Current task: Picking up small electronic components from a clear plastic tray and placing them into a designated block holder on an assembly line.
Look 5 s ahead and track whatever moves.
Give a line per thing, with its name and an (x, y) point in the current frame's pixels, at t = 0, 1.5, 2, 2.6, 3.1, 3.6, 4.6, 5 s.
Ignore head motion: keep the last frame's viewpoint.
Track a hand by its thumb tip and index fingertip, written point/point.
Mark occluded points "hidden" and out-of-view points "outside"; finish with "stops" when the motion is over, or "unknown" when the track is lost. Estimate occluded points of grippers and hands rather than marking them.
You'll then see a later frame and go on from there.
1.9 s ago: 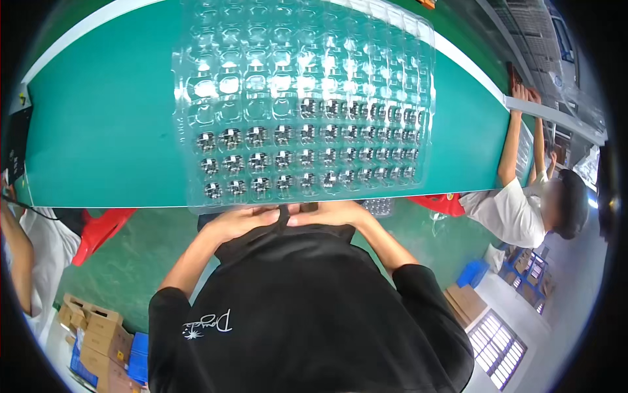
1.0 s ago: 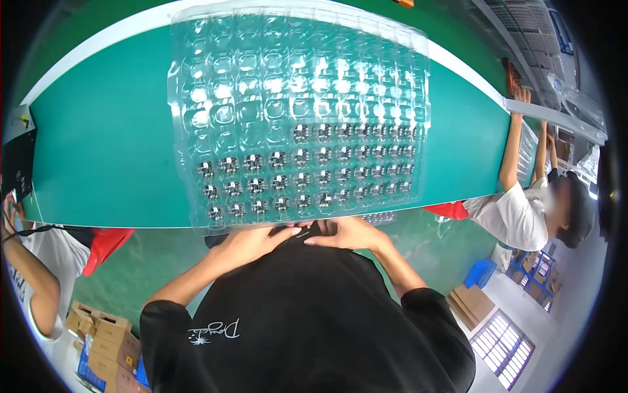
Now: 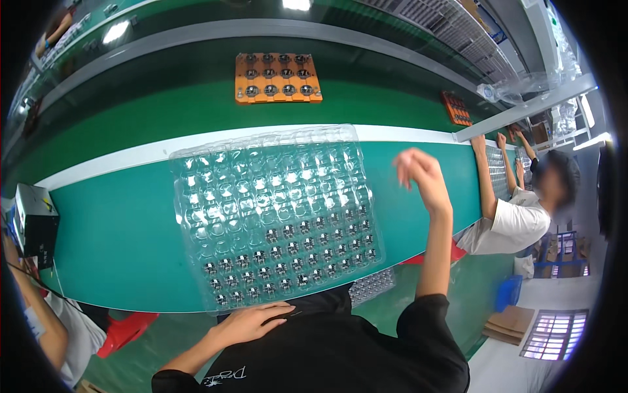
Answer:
left hand: (284, 322)/(294, 309) (278, 326)/(297, 310) (292, 321)/(301, 302) (298, 316)/(301, 303) (285, 319)/(292, 308) (294, 319)/(300, 304) (279, 310)/(272, 305) (270, 297)/(274, 295)
right hand: (403, 157)/(395, 167) (387, 122)/(381, 124) (388, 119)/(382, 123) (389, 120)/(383, 122) (388, 122)/(382, 125) stops

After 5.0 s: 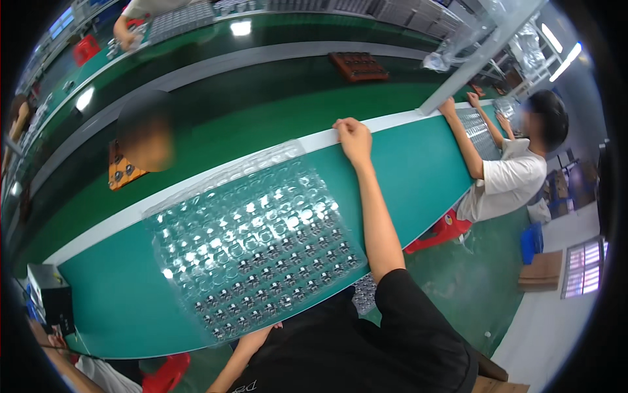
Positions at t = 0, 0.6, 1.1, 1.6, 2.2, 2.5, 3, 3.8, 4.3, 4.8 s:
left hand: (274, 320)/(279, 317) (282, 306)/(278, 299) (281, 312)/(276, 302) (283, 311)/(280, 299) (271, 312)/(272, 304) (274, 307)/(274, 303) (282, 306)/(281, 297) (303, 313)/(296, 297) (262, 343)/(256, 335) (272, 333)/(270, 325)
right hand: (339, 121)/(337, 125) (346, 119)/(342, 125) (347, 120)/(345, 124) (348, 121)/(346, 123) (339, 121)/(339, 126) (338, 122)/(338, 126) (345, 241)/(342, 242) (307, 306)/(298, 290) (302, 310)/(294, 297) (312, 319)/(295, 302)

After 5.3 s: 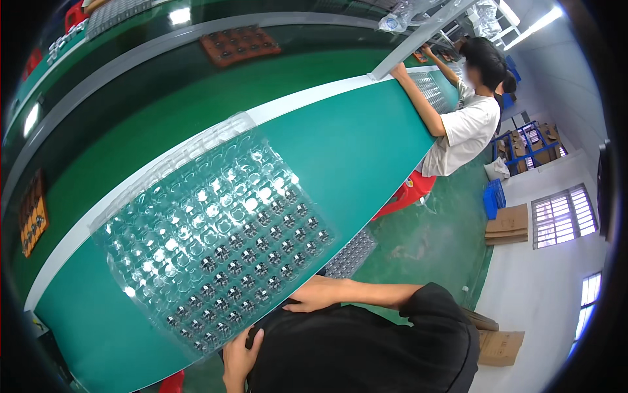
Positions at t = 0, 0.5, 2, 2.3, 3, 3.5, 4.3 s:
right hand: (288, 310)/(269, 294) (312, 227)/(311, 233) (261, 81)/(262, 92) (257, 84)/(258, 94) (254, 91)/(259, 98) (259, 89)/(262, 100) (258, 92)/(260, 103)

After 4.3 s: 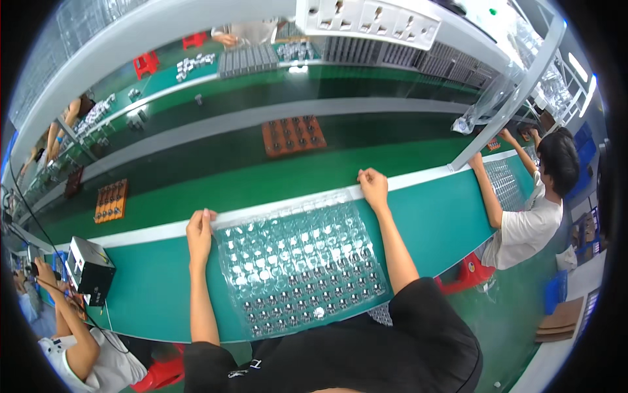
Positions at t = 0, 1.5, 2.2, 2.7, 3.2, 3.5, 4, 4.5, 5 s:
left hand: (205, 210)/(214, 217) (209, 214)/(213, 222) (206, 214)/(211, 220) (205, 214)/(210, 216) (216, 221)/(216, 219) (209, 214)/(218, 214) (204, 213)/(217, 211) (201, 209)/(219, 209) (209, 215)/(214, 211)
right hand: (360, 170)/(360, 179) (355, 180)/(358, 187) (356, 178)/(356, 185) (356, 179)/(356, 187) (348, 185)/(349, 185) stops

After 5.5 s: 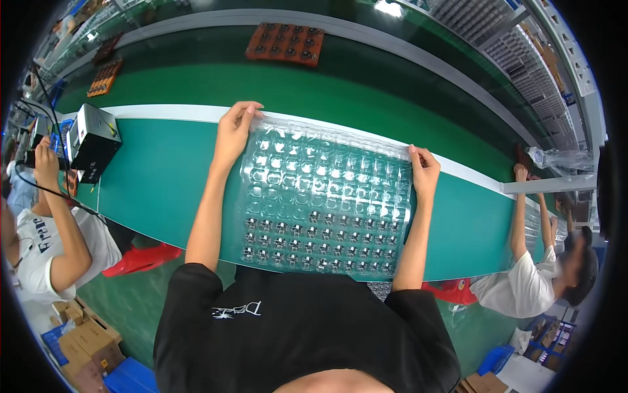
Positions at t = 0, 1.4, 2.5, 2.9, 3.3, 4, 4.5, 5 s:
crumpled clear plastic bag: (554, 159) (554, 159) (554, 159) (554, 159) (554, 159) (554, 159) (560, 155) (569, 161)
left hand: (252, 107)/(260, 107) (243, 108)/(248, 107) (245, 104)/(251, 102) (243, 105)/(248, 109) (237, 106)/(245, 113) (241, 106)/(249, 109) (242, 103)/(250, 107) unknown
right hand: (410, 148)/(409, 150) (403, 146)/(402, 149) (404, 146)/(404, 148) (404, 146)/(404, 149) (404, 146)/(404, 147) (424, 144)/(431, 139) (533, 144)/(538, 167) (551, 141)/(560, 165)

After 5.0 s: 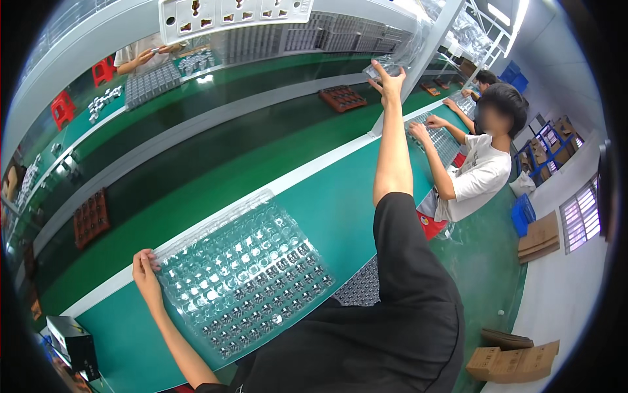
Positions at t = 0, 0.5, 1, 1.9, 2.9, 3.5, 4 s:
crumpled clear plastic bag: (394, 59) (398, 56) (426, 53) (440, 2) outside outside outside
right hand: (371, 64)/(399, 68) (369, 68)/(389, 65) (409, 57)/(415, 57) outside outside outside outside

